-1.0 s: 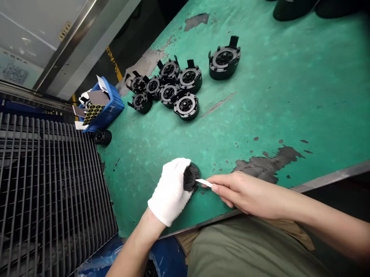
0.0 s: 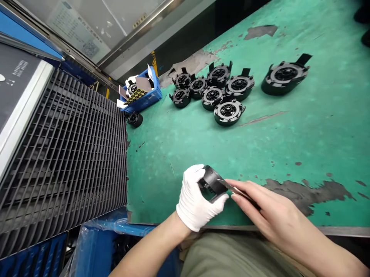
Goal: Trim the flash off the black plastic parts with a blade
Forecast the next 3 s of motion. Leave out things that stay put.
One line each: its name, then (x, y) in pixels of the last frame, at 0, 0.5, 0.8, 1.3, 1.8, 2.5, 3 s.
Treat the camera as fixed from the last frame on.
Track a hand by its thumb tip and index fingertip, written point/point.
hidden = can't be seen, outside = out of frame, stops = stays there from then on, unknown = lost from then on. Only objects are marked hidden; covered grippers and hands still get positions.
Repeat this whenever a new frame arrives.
round black plastic part: (212, 183) (222, 192) stops
thin metal trimming blade: (229, 187) (236, 185) (236, 189) (233, 191) (231, 195) (235, 194) hidden
left hand: (224, 196)/(202, 169) (227, 200)/(218, 186) (233, 203)/(215, 193) (230, 201)/(214, 195) (230, 200)/(214, 197) (227, 200)/(212, 199) (227, 201)/(214, 196)
right hand: (235, 196)/(220, 177) (243, 192)/(230, 177) (245, 197)/(233, 189) (260, 201)/(238, 192) (259, 210)/(235, 199) (257, 205)/(240, 194) (257, 228)/(237, 220)

